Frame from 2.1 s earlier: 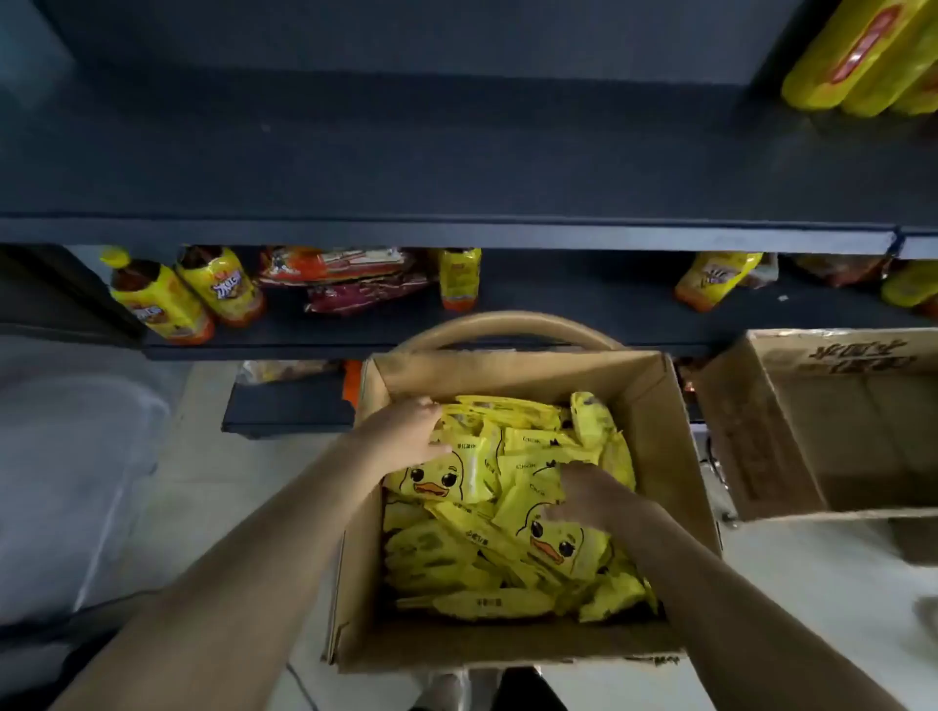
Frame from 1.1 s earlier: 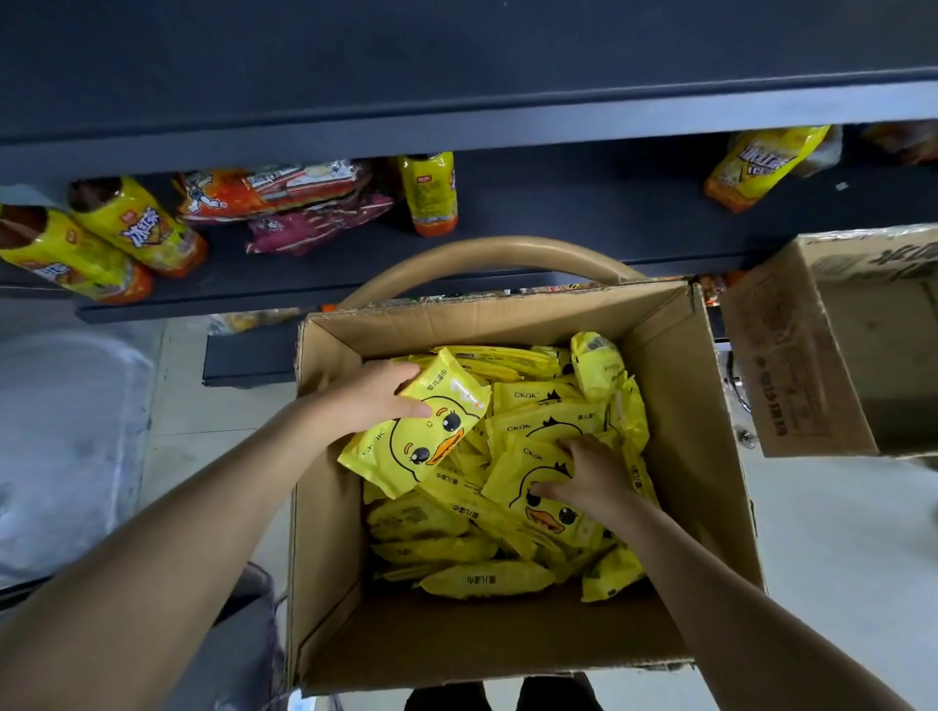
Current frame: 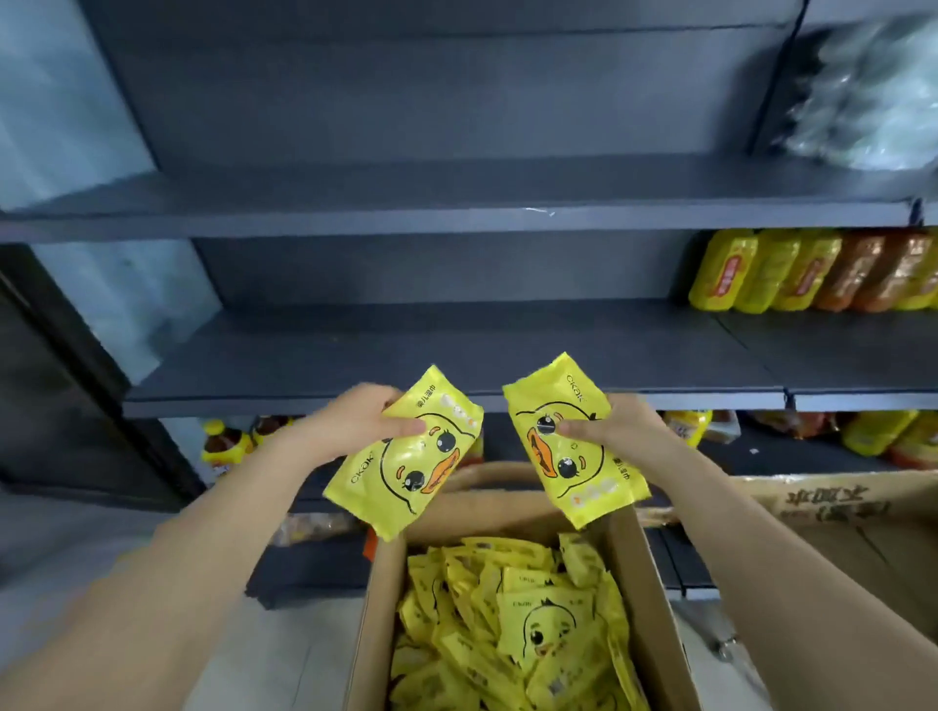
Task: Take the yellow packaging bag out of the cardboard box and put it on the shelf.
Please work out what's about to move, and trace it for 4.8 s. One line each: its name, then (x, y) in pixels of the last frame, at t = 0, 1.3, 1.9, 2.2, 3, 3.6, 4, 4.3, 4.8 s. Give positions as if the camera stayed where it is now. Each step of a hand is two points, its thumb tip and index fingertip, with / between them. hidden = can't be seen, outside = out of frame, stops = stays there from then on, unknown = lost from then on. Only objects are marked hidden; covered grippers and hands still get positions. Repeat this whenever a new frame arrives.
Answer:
yellow duck-print pack: (407, 452) (204, 121) (248, 145) (259, 147) hidden hidden hidden hidden hidden
yellow duck-print pack: (575, 440) (279, 124) (282, 126) (283, 129) (235, 140) stops
left hand: (428, 424)/(418, 425) (221, 108)/(199, 101) (260, 138)/(259, 135) (270, 133)/(271, 105) (180, 127)/(174, 116) (190, 82)/(187, 79) (228, 74)/(222, 64) (245, 98)/(236, 85) (309, 328)/(285, 300)
right hand: (557, 428)/(569, 424) (273, 121)/(287, 116) (280, 126)/(288, 118) (280, 130)/(287, 121) (237, 144)/(232, 107) (268, 108)/(286, 80) (337, 118)/(371, 98) (383, 127)/(422, 95) (456, 303)/(493, 238)

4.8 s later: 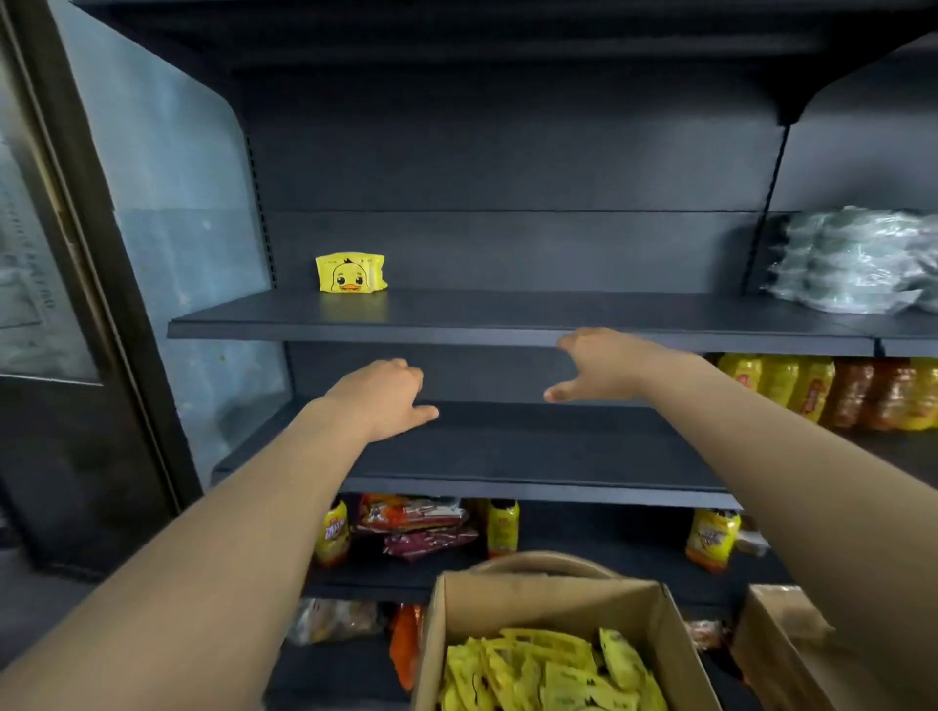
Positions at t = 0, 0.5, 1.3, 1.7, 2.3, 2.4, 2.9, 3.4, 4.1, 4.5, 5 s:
yellow duck-print pack: hidden hidden (571, 659) (571, 659) (587, 706) outside (539, 676) (453, 535) (293, 320) (287, 279) (323, 278)
yellow duck-print pack: (586, 693) (586, 693) (586, 693) (584, 709) outside outside (651, 693) (610, 517) (429, 321) (372, 278) (371, 264)
left hand: (439, 404)/(416, 386) (520, 614)/(494, 582) outside/(510, 699) (536, 656)/(524, 647) (598, 701)/(579, 675) outside/(581, 682) (547, 675)/(525, 669) (456, 528)/(443, 519) (299, 316)/(288, 313) (294, 275)/(279, 271) (327, 271)/(328, 256)
right hand: (541, 392)/(561, 351) (593, 656)/(597, 604) outside/(575, 677) outside/(583, 697) outside outside (628, 686)/(648, 672) (584, 515)/(595, 501) (412, 320)/(425, 308) (360, 279)/(372, 270) (361, 266)/(369, 256)

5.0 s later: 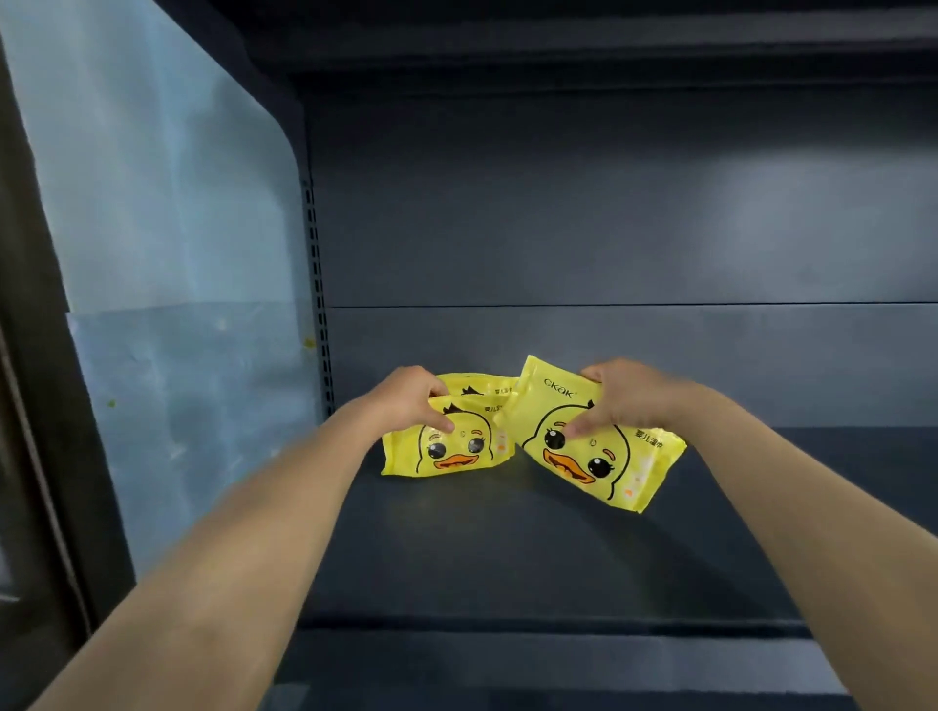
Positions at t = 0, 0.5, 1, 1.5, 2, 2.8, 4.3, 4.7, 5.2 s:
yellow duck-print pack: (448, 438) (463, 422) (412, 412) hidden hidden hidden hidden hidden hidden
yellow duck-print pack: (589, 435) (560, 416) (472, 421) stops
left hand: (457, 426)/(446, 390) (469, 413)/(460, 382) (390, 408)/(392, 371) (401, 406)/(402, 376) (416, 361)/(408, 355) outside unknown
right hand: (560, 435)/(565, 409) (540, 420)/(543, 398) (461, 428)/(468, 402) (449, 426)/(441, 378) (537, 408)/(553, 362) outside outside outside outside

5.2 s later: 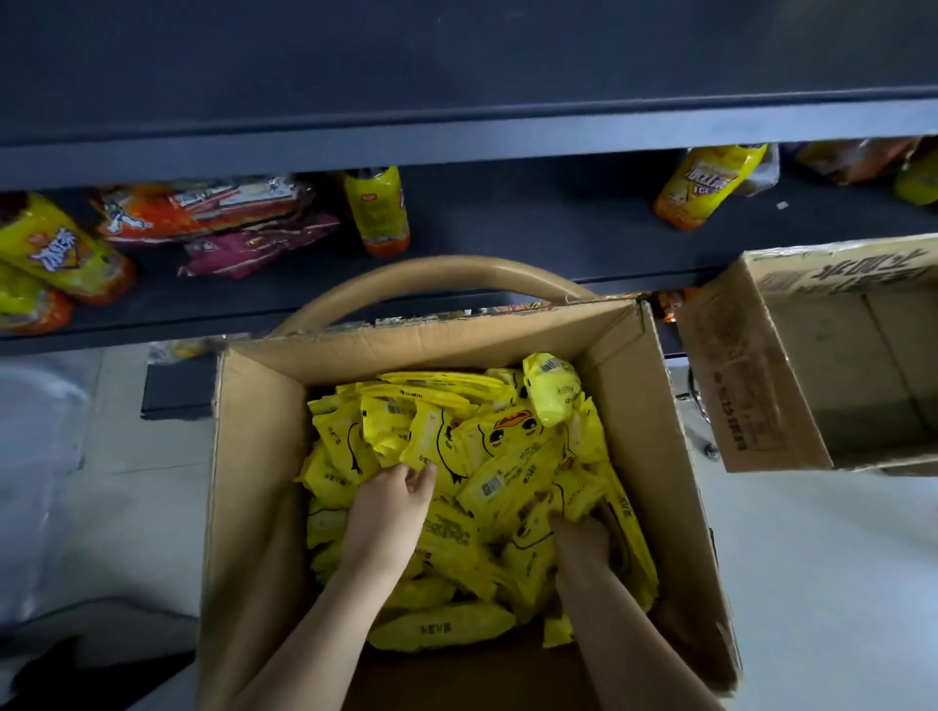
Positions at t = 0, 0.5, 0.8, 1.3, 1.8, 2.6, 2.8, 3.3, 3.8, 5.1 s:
yellow duck-print pack: (447, 531) (420, 528) (403, 520) (377, 464) (383, 477) (282, 518) outside hidden hidden hidden
yellow duck-print pack: (548, 537) (543, 555) (541, 546) (542, 504) (519, 498) (614, 473) (687, 543) hidden hidden hidden
left hand: (431, 460)/(417, 503) (395, 507)/(388, 537) (378, 489)/(371, 523) (405, 506)/(392, 503) (383, 469)/(352, 424) (233, 441)/(270, 400) unknown
right hand: (550, 513)/(555, 519) (538, 539)/(546, 543) (538, 535)/(549, 537) (549, 502)/(545, 501) (517, 488)/(522, 488) (659, 418)/(624, 436) (785, 476)/(727, 517) unknown

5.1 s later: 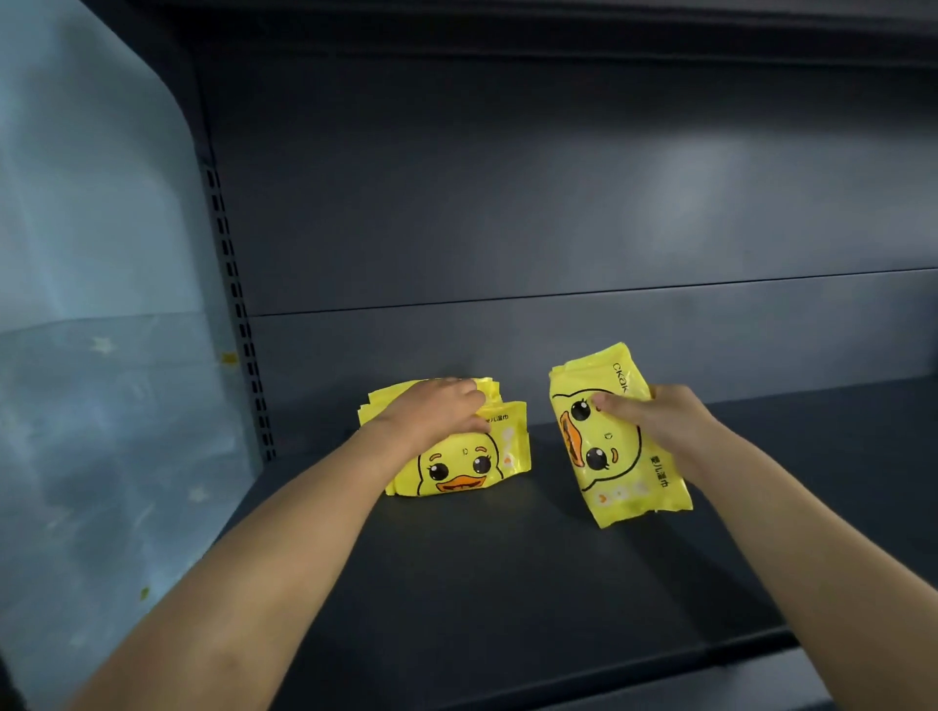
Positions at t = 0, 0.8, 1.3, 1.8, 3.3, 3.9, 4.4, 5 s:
yellow duck-print pack: (462, 452) (374, 446) hidden hidden hidden hidden hidden hidden
yellow duck-print pack: (616, 437) (451, 461) (441, 467) (434, 466) (456, 470) stops
left hand: (492, 417)/(474, 397) (363, 410)/(338, 428) (357, 427)/(351, 451) (349, 429)/(339, 443) unknown
right hand: (588, 396)/(598, 409) (414, 461)/(417, 408) (444, 486)/(432, 392) (436, 476)/(439, 377) unknown

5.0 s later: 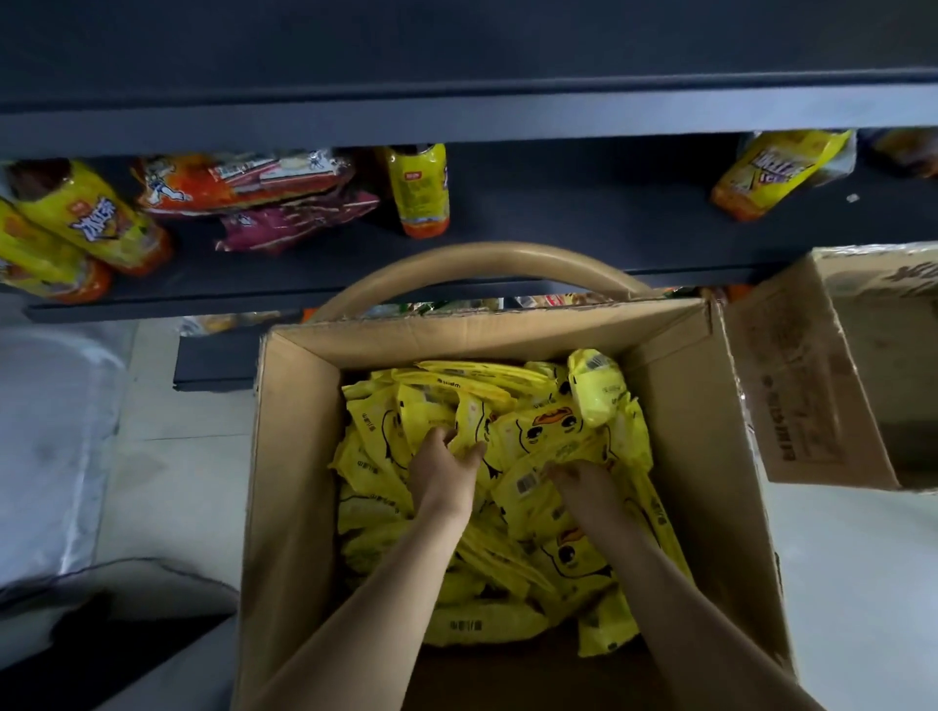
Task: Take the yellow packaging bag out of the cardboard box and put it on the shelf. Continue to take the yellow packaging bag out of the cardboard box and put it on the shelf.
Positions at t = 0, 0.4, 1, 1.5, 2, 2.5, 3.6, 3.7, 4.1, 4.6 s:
yellow duck-print pack: (469, 425) (469, 423) (406, 448) (415, 440) (385, 449) (397, 442) hidden hidden hidden hidden
yellow duck-print pack: (595, 386) (595, 386) (598, 380) (617, 392) (569, 433) (515, 461) hidden hidden hidden hidden
left hand: (483, 437)/(447, 425) (469, 432)/(441, 428) (363, 419)/(374, 438) (395, 427)/(388, 423) (355, 438)/(365, 442) (402, 448)/(387, 438) unknown
right hand: (546, 461)/(553, 490) (550, 441)/(538, 459) (568, 392)/(619, 405) (617, 384)/(639, 385) (598, 417)/(576, 422) (507, 431)/(530, 445) unknown

